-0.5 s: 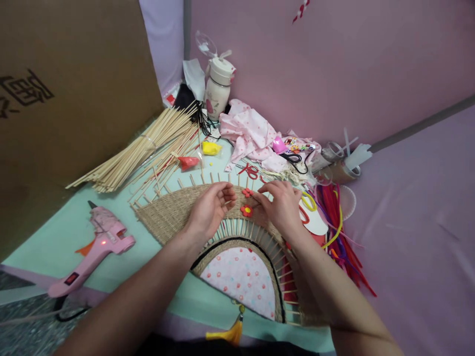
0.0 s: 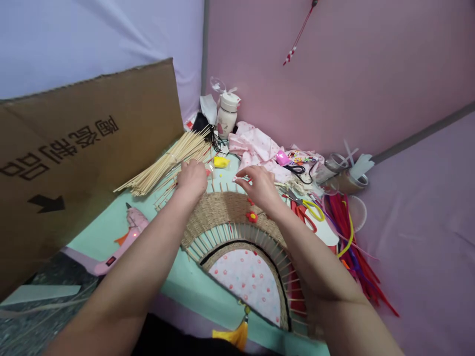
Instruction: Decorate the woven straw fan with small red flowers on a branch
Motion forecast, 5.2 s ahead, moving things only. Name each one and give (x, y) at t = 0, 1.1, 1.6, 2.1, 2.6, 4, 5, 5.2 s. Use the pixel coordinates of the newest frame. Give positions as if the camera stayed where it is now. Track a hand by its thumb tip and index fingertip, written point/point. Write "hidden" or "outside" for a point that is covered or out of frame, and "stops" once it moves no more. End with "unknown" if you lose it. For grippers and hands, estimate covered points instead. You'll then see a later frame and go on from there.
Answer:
red clay lump in plastic wrap: hidden (236, 182) (234, 187) (234, 185) (211, 177) (206, 176) stops
small red clay ball: hidden hidden hidden hidden (252, 180) (246, 200) (232, 210) hidden
left hand: (204, 176)/(203, 172) (229, 188)/(237, 179) (227, 191)/(237, 185) (229, 191)/(236, 184) (209, 183)/(214, 178) (244, 195)/(251, 181) (220, 184)/(247, 183) (221, 183)/(250, 182)
right hand: (237, 180)/(236, 179) (250, 182)/(242, 181) (245, 188)/(241, 190) (246, 187)/(242, 191) (253, 178)/(253, 178) (238, 213)/(243, 180) (240, 257)/(241, 194) (228, 267)/(230, 203)

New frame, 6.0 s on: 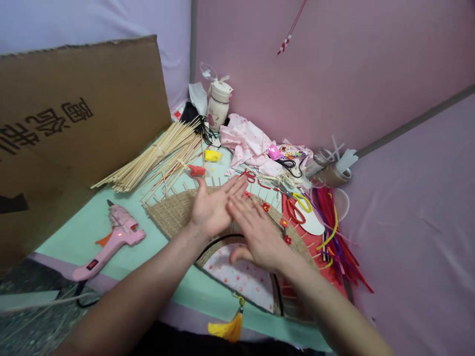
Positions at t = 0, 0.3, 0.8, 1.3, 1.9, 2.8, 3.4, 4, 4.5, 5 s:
small red clay ball: hidden hidden hidden (233, 209) (241, 202) (251, 194) (247, 196) stops
left hand: (207, 176)/(244, 178) (211, 176)/(244, 177) (216, 177)/(249, 178) (215, 179)/(248, 179) (215, 180)/(251, 181) (201, 169)/(219, 173) (208, 173)/(221, 176) (242, 197)/(244, 198) (241, 200)/(244, 197) (237, 198)/(241, 196)
right hand: (219, 270)/(221, 204) (219, 267)/(223, 202) (230, 268)/(227, 196) (226, 255)/(231, 197) (225, 256)/(229, 196) (256, 194)/(253, 195) (251, 195)/(249, 197) (254, 196)/(251, 196) (251, 205)/(248, 197) (251, 205)/(247, 196)

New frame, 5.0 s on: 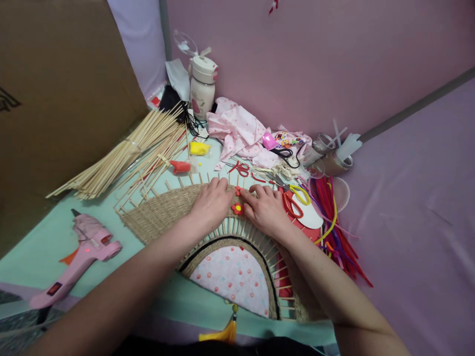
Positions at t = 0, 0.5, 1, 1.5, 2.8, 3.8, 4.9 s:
left hand: (228, 197)/(233, 193) (235, 198)/(238, 194) (236, 200)/(238, 195) (225, 194)/(231, 188) (225, 198)/(234, 190) (226, 196)/(228, 183) (228, 202)/(236, 195)
right hand: (244, 203)/(240, 193) (249, 204)/(243, 192) (243, 209)/(242, 194) (243, 211)/(242, 195) (238, 209)/(236, 195) (240, 193)/(245, 194) (242, 192)/(246, 193)

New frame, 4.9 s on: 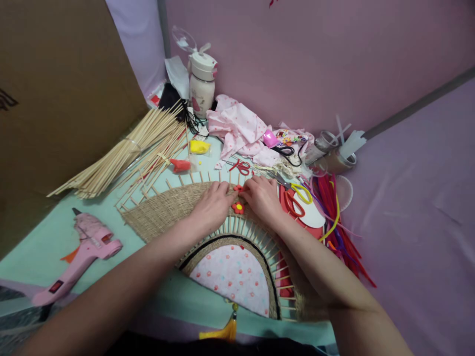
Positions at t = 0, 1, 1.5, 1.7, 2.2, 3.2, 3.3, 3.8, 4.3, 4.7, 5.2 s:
yellow clay lump in plastic wrap: (199, 146) (199, 146) (199, 146) (199, 146) (199, 146) (199, 146) (199, 146) (204, 143) (210, 140) (211, 141) (204, 151)
left hand: (228, 201)/(236, 194) (226, 197)/(234, 186) (228, 198)/(235, 188) (227, 198)/(234, 190) (189, 168)/(189, 164) (207, 131)/(212, 132) (209, 133)/(208, 132) (209, 151)/(208, 143) (214, 147)/(215, 136) (218, 147)/(218, 140) (212, 154)/(212, 146)
right hand: (243, 191)/(247, 192) (245, 200)/(242, 188) (241, 196)/(237, 186) (240, 196)/(236, 187) (220, 168)/(217, 166) (213, 136)/(207, 136) (218, 137)/(213, 136) (216, 143)/(213, 144) (221, 139)/(220, 137) (219, 138)/(218, 140) (229, 137)/(235, 142)

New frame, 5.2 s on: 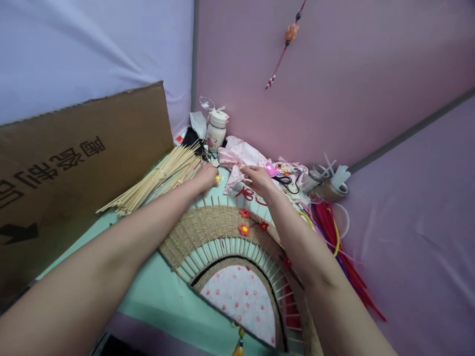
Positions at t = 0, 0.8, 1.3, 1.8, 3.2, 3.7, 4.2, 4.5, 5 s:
small yellow clay ball: (240, 167) hidden hidden hidden hidden hidden hidden hidden (230, 221)
left hand: (223, 182)/(224, 175) (242, 201)/(244, 193) (244, 206)/(242, 211) (238, 204)/(238, 209) (209, 197)/(243, 195) (210, 198)/(243, 197) (207, 194)/(241, 195) (211, 195)/(245, 195) (213, 197)/(244, 195)
right hand: (238, 169)/(243, 172) (246, 208)/(236, 206) (257, 207)/(251, 205) (256, 209)/(250, 207) (219, 277)/(224, 209) (224, 271)/(227, 209) (219, 284)/(223, 219) (220, 287)/(223, 218) (241, 264)/(236, 206)

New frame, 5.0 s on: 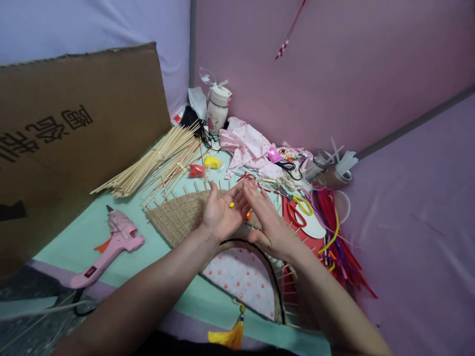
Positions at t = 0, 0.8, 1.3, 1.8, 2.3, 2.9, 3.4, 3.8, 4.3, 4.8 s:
small yellow clay ball: (232, 205) (257, 186) (247, 195) stops
left hand: (214, 180)/(247, 179) (191, 173)/(220, 171) (194, 172)/(216, 174) (194, 173)/(216, 175) (195, 173)/(216, 175) (196, 174)/(216, 175) (201, 176)/(219, 177) (208, 178)/(222, 180) stops
right hand: (245, 247)/(240, 188) (259, 189)/(255, 189) (252, 196)/(248, 189) (255, 199)/(250, 189) (251, 207)/(247, 197) (251, 209)/(246, 197) (259, 207)/(255, 194) (253, 210)/(250, 198) (250, 207)/(247, 195) (250, 204)/(247, 195)

